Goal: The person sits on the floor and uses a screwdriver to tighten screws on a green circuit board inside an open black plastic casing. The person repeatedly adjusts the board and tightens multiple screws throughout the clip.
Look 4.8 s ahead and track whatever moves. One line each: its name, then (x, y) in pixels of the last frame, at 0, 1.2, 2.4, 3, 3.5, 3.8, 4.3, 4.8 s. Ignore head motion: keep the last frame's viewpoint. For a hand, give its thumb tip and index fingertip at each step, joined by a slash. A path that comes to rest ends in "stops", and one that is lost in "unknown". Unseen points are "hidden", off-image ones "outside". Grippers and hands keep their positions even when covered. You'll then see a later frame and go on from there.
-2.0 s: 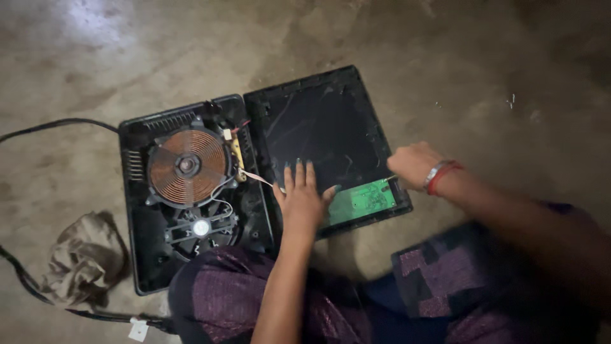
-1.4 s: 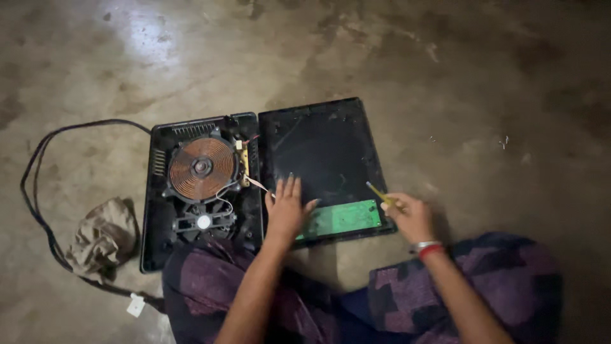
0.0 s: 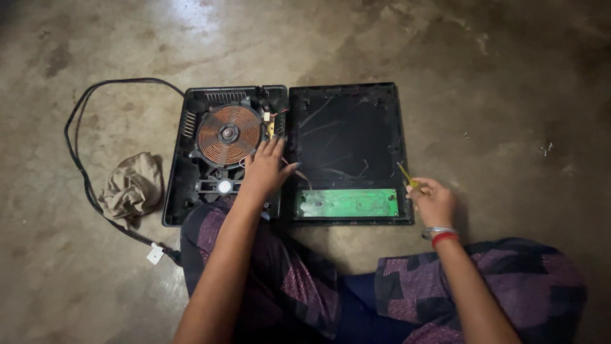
yellow screwdriver: (411, 182) (433, 184) (419, 190) (409, 190) (408, 191) (406, 190) (421, 190) (408, 190)
left hand: (295, 167)/(280, 139) (322, 175)/(310, 146) (323, 175)/(310, 145) (329, 175)/(315, 143) (331, 170)/(316, 137) stops
right hand: (409, 189)/(412, 181) (431, 180)/(443, 174) (407, 183)/(428, 186) (412, 187)/(418, 187) (409, 188)/(413, 184) (417, 192)/(420, 192) (423, 190)/(426, 195) (413, 180)/(418, 184)

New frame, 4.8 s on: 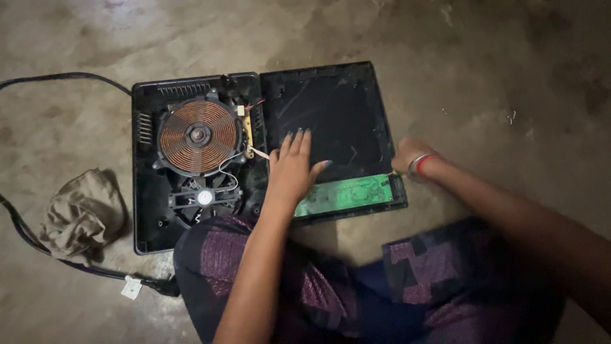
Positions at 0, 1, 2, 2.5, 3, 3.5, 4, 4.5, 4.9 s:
right hand: (399, 162)/(402, 164) (405, 167)/(403, 164) (405, 170)/(408, 174) (404, 159)/(402, 158) (403, 164)/(408, 161) (409, 173)/(418, 171) (410, 177)/(410, 177) (405, 166)/(413, 166) (407, 171)/(413, 165)

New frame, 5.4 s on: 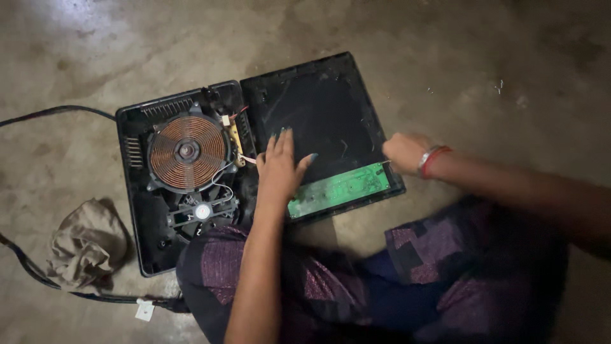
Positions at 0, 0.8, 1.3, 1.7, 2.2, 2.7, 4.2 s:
yellow screwdriver: (390, 161) (387, 161) (387, 161) (388, 162) (384, 162) (385, 164) (392, 148)
left hand: (313, 157)/(286, 129) (312, 157)/(287, 128) (311, 156)/(284, 127) (313, 155)/(284, 125) (311, 156)/(283, 126) (312, 156)/(284, 127) (379, 163)/(378, 157)
right hand: (397, 163)/(398, 158) (396, 155)/(396, 154) (390, 158)/(402, 153) (393, 160)/(401, 148) (390, 161)/(390, 153) (389, 158)/(390, 153) (384, 141)/(400, 139)

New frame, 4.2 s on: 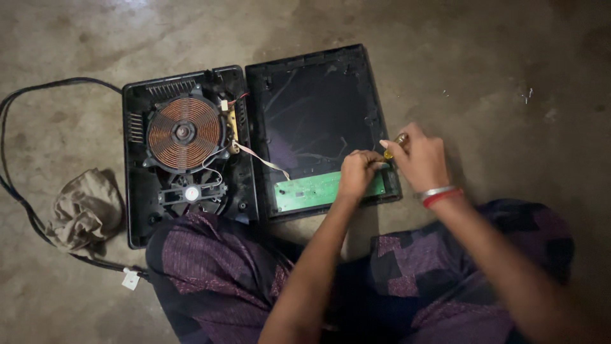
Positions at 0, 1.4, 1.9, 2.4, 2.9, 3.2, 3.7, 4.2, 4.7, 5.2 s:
left hand: (382, 164)/(382, 157) (230, 152)/(215, 133) (233, 151)/(217, 130) (237, 147)/(216, 126) (238, 145)/(217, 123) (236, 145)/(215, 122) (235, 151)/(215, 129) (244, 165)/(226, 143) (239, 159)/(220, 140) (241, 160)/(226, 142)
right hand: (384, 142)/(402, 141) (400, 144)/(402, 126) (398, 145)/(399, 131) (402, 141)/(402, 124) (405, 142)/(403, 126) (411, 151)/(405, 133) (402, 148)/(403, 131) (398, 142)/(405, 126) (392, 141)/(400, 129) (397, 140)/(399, 128)

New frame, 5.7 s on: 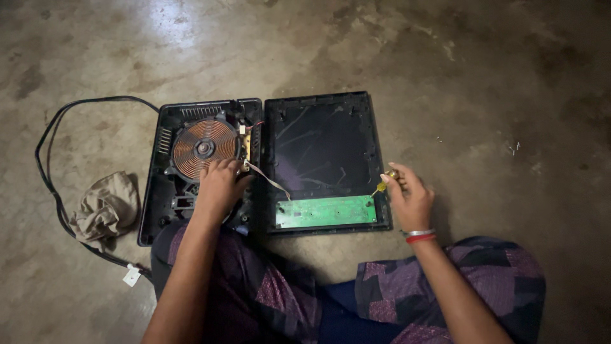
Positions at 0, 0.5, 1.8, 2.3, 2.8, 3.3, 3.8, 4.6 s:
right hand: (387, 176)/(393, 164) (390, 180)/(391, 162) (391, 184)/(391, 170) (389, 181)/(391, 172) (396, 184)/(394, 169) (389, 184)/(390, 177) (390, 187)/(384, 174) (392, 183)/(388, 168)

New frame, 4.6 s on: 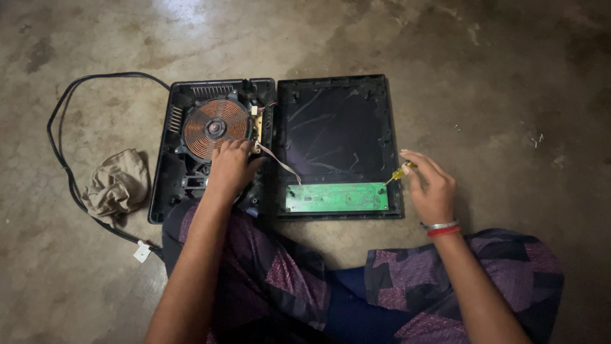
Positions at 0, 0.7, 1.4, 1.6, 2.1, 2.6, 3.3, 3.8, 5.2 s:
yellow screwdriver: (399, 173) (401, 174) (437, 174) (429, 178) stops
small metal screw: hidden hidden (385, 183) (385, 183) (376, 174) (381, 168) (493, 170) (460, 149) (454, 127)
right hand: (409, 167)/(405, 151) (407, 169)/(409, 161) (451, 173)/(456, 183) (442, 177)/(443, 178) (375, 175)/(375, 171) (382, 167)/(384, 167) (497, 167)/(494, 167) (462, 151)/(462, 146) (440, 168)/(452, 167)

